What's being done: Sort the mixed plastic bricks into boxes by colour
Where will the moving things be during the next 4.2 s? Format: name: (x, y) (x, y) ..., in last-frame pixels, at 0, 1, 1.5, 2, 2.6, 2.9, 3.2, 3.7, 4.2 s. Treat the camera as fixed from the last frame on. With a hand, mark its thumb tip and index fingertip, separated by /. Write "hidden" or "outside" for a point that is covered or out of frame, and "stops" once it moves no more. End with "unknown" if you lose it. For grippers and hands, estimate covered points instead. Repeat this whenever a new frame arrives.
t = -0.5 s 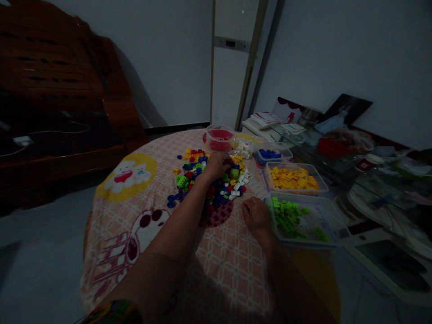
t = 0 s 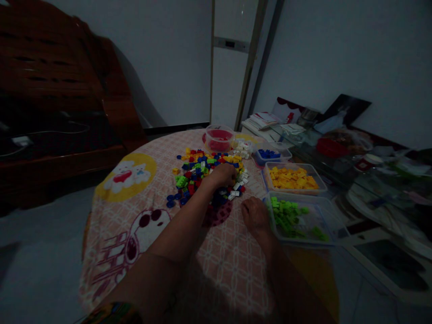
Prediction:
small yellow brick: hidden hidden hidden hidden (244, 173) (272, 173) hidden hidden hidden
left hand: (231, 183)/(233, 183) (255, 176)/(259, 168) (221, 175)/(224, 175) (227, 182)/(231, 180) (245, 175)/(245, 173) (270, 180)/(273, 174) (249, 177)/(253, 175) (227, 174)/(232, 170) (243, 171)/(243, 170)

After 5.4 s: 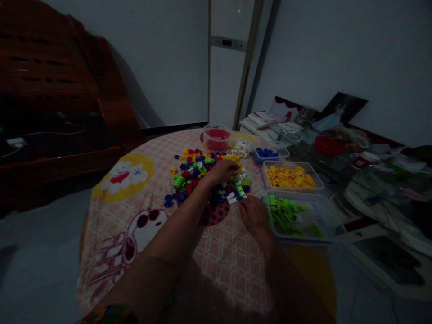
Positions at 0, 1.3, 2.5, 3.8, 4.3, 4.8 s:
small yellow brick: hidden hidden hidden hidden (220, 170) (236, 173)
left hand: (233, 174)/(239, 172) (252, 177)/(255, 174) (248, 179)/(249, 178) (219, 176)/(223, 171) (219, 175)/(224, 170) (236, 173)/(237, 170)

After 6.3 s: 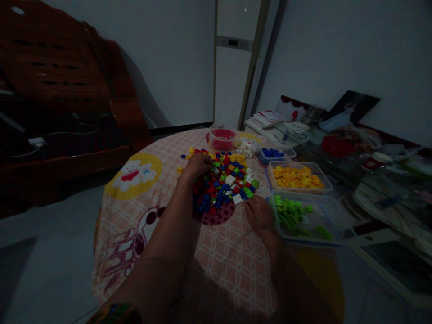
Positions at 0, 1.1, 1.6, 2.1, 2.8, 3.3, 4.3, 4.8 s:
left hand: (209, 168)/(213, 167) (221, 166)/(222, 166) (270, 175)/(274, 169) (221, 167)/(223, 167) (218, 179)/(220, 175) (237, 169)/(239, 169) (229, 164)/(233, 160) (238, 169)/(241, 169)

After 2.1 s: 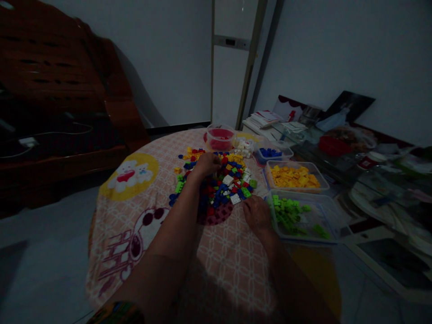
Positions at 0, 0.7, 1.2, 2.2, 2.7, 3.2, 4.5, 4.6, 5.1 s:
left hand: (218, 167)/(221, 167) (216, 178)/(218, 175) (235, 169)/(237, 169) (227, 164)/(231, 160) (236, 169)/(239, 169) (263, 155)/(266, 149) (225, 168)/(228, 167) (225, 166)/(228, 167) (215, 168)/(222, 165)

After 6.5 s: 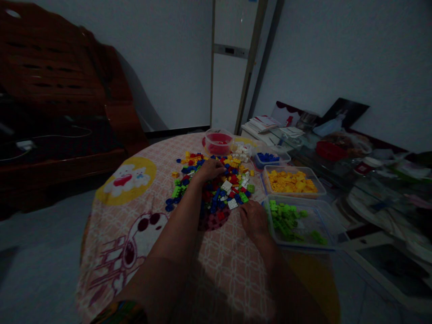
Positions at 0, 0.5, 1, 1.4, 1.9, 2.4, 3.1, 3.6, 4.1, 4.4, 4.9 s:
left hand: (224, 170)/(223, 175) (222, 167)/(224, 170) (218, 167)/(223, 164) (220, 171)/(224, 168) (216, 169)/(219, 167) (221, 170)/(225, 171) (223, 171)/(227, 172) unknown

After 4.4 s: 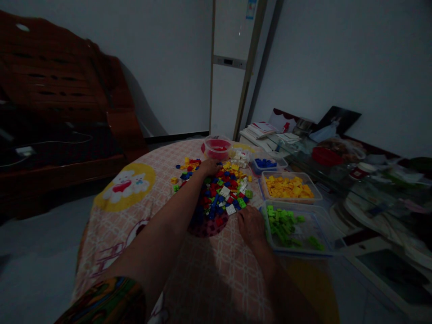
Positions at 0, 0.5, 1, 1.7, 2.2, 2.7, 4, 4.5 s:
left hand: (220, 167)/(220, 165) (216, 173)/(218, 175) (227, 168)/(228, 168) (232, 170)/(234, 170) (234, 163)/(237, 162) unknown

